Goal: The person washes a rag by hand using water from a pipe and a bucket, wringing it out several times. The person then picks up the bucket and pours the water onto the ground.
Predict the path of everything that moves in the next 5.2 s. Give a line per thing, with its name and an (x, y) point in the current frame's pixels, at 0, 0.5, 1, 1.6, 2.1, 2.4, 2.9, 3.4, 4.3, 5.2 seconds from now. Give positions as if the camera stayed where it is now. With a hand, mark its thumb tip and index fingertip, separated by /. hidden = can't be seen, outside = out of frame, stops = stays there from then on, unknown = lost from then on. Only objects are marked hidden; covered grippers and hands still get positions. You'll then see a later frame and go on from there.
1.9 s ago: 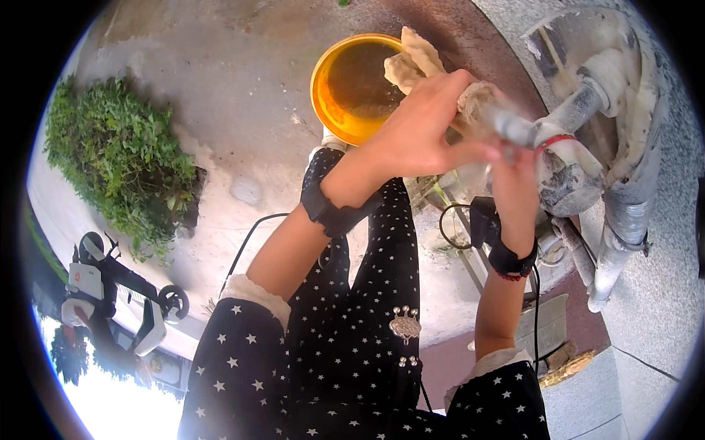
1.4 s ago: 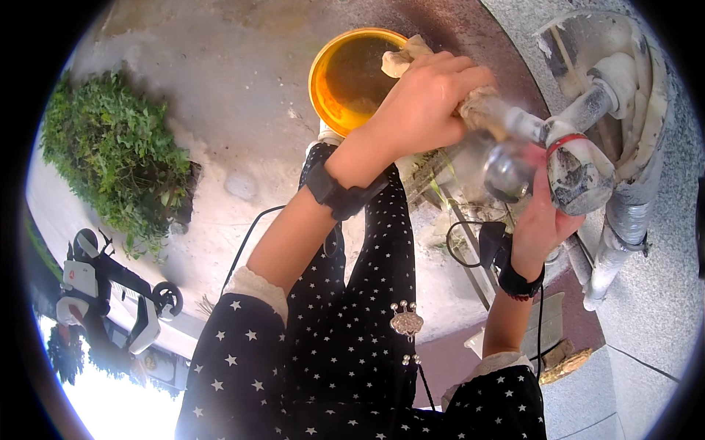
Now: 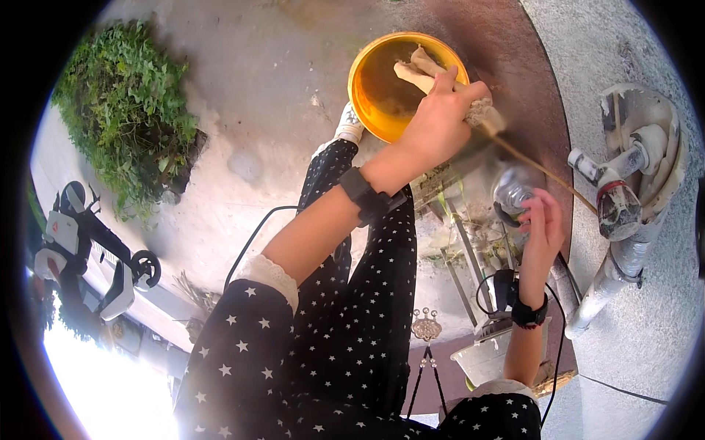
beige rag: (446, 86) (434, 115) (432, 102) (445, 94) (433, 96) (432, 98) (478, 120) (454, 156) (451, 106) (461, 115)
left hand: (459, 118)/(485, 96) (429, 164)/(466, 164) (412, 84)/(420, 79) (422, 48)/(449, 52) (444, 58)/(439, 62) (447, 81)/(425, 76) (486, 129)/(488, 110) (472, 171)/(494, 165) (463, 78)/(466, 83) (479, 130)/(458, 90)
right hand: (540, 204)/(537, 193) (450, 86)/(426, 91) (455, 98)/(448, 81) (463, 110)/(445, 92) (429, 123)/(435, 94) (436, 125)/(441, 109) (474, 114)/(463, 102) (445, 96)/(430, 90) (468, 95)/(470, 101) (473, 108)/(453, 114)

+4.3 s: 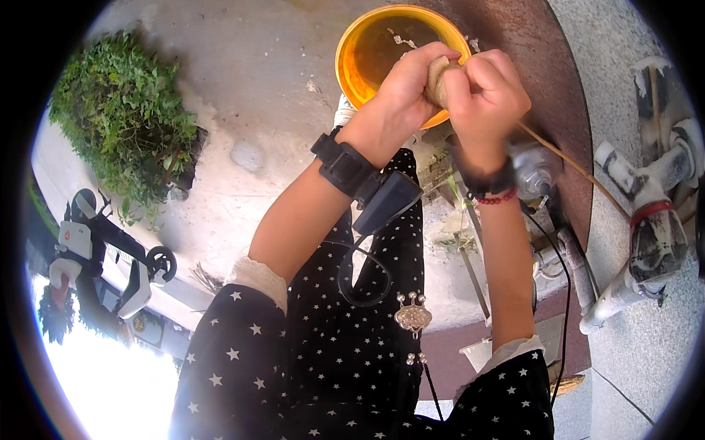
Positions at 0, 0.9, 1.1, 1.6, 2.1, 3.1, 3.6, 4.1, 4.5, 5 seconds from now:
beige rag: (439, 82) (459, 92) (459, 102) (448, 106) (446, 91) (455, 97) (437, 131) hidden hidden hidden
left hand: (453, 49)/(458, 53) (479, 110)/(453, 63) (459, 83)/(455, 63) (423, 29)/(487, 66) (444, 76)/(450, 44) (434, 66)/(460, 74) (477, 110)/(487, 108) (473, 125)/(466, 133) (447, 135)/(437, 144) (435, 111)/(428, 112)
right hand: (459, 68)/(461, 75) (472, 83)/(451, 91) (450, 96)/(441, 104) (440, 107)/(427, 122) (459, 91)/(443, 93) (482, 75)/(488, 58) (432, 137)/(430, 146) (417, 174)/(414, 172) (391, 170)/(395, 167) (378, 145)/(382, 147)

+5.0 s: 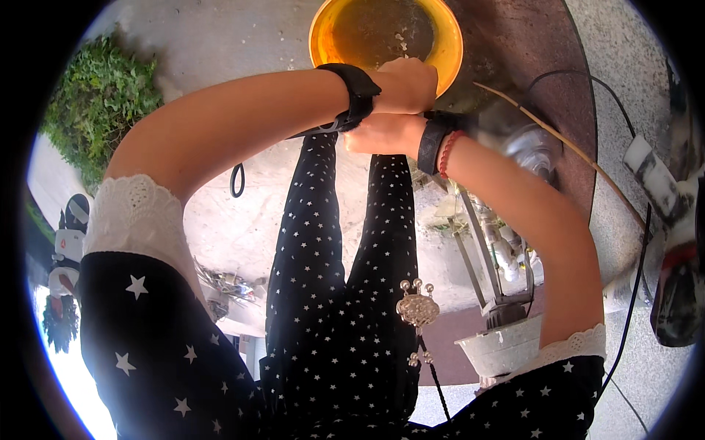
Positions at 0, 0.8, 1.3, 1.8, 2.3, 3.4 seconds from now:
beige rag: hidden (398, 77) (423, 57) (409, 68) (443, 84) (427, 83)
left hand: (420, 92)/(413, 93) (377, 39)/(407, 51) (414, 42)/(416, 36) (347, 8)/(369, 13) (377, 51)/(367, 25) (428, 131)/(442, 109)
right hand: (356, 132)/(361, 133) (400, 97)/(413, 57) (458, 50)/(430, 44) (458, 61)/(448, 55) (491, 65)/(453, 51) (437, 80)/(427, 71)

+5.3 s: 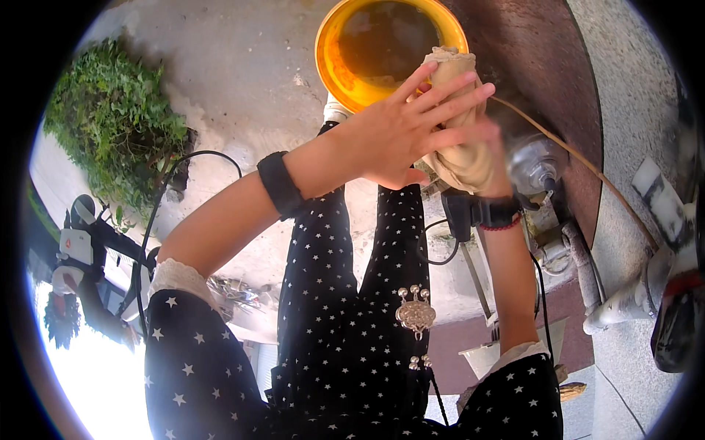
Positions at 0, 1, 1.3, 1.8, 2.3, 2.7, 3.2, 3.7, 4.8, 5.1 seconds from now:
beige rag: (458, 123) (436, 137) (472, 166) (355, 152) (221, 155) (273, 138) (316, 161) (368, 142) (310, 93) (306, 83)
yellow plastic bucket: (391, 53) (391, 53) (391, 53) (391, 53) (391, 53) (391, 53) (391, 53) (391, 53) (366, 23) (353, 16)
left hand: (421, 174)/(497, 133) (410, 164)/(429, 114) (469, 201)/(462, 148) (348, 126)/(360, 123) (219, 143)/(248, 147) (268, 113)/(287, 118) (325, 148)/(307, 115) (374, 131)/(370, 108) (297, 69)/(312, 63) (288, 59)/(307, 54)
right hand: (447, 114)/(429, 94) (420, 154)/(411, 132) (412, 199)/(404, 165) (363, 122)/(369, 104) (227, 151)/(234, 133) (361, 142)/(365, 137) (435, 144)/(438, 140) (429, 116)/(434, 110) (394, 79)/(388, 80) (388, 46)/(387, 54)

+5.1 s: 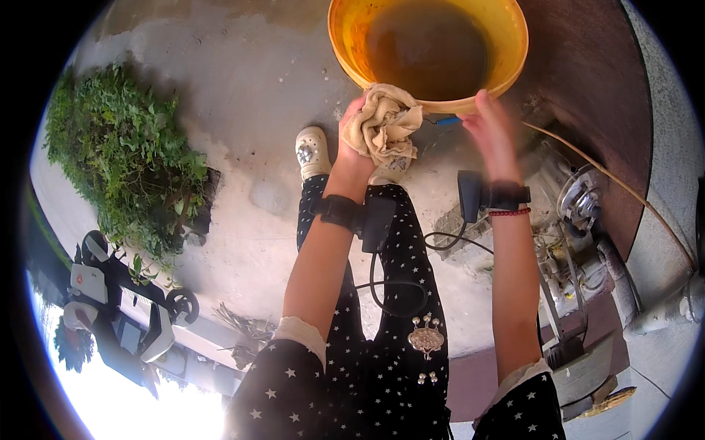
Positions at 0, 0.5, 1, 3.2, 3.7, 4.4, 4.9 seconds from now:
beige rag: (383, 124) (352, 82) (322, 45) hidden hidden hidden hidden
yellow plastic bucket: (427, 46) (409, 31) (398, 22) (397, 62) (388, 59) stops
left hand: (361, 92)/(383, 88) (322, 55)/(353, 50) (296, 29)/(334, 23) (263, 11)/(279, 9) (257, 15)/(269, 14) (257, 12)/(269, 6) (254, 12)/(267, 8)
right hand: (482, 88)/(472, 95) (452, 34)/(454, 55) outside/(423, 0) (342, 19)/(338, 8) (343, 44)/(340, 36) (347, 51)/(344, 45) (350, 53)/(347, 48)

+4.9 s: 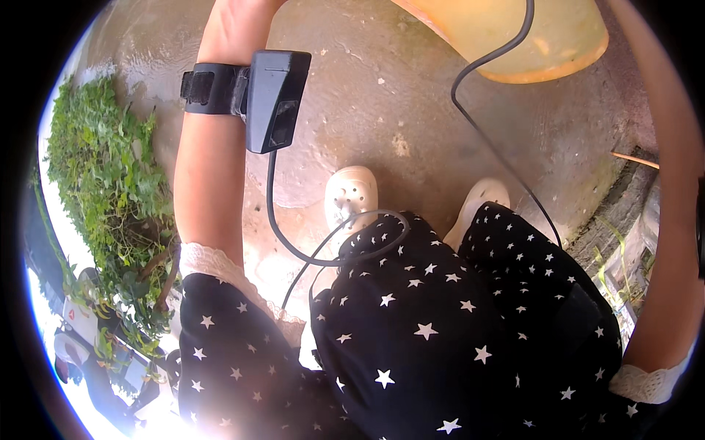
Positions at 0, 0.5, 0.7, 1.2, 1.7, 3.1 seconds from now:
beige rag: hidden hidden hidden hidden (239, 1) outside
yellow plastic bucket: (512, 31) (517, 38) (515, 42) (512, 43) (501, 34) outside
right hand: outside (463, 18)/(453, 16) (465, 27)/(453, 24) (470, 44)/(462, 43) (464, 40)/(455, 41) unknown

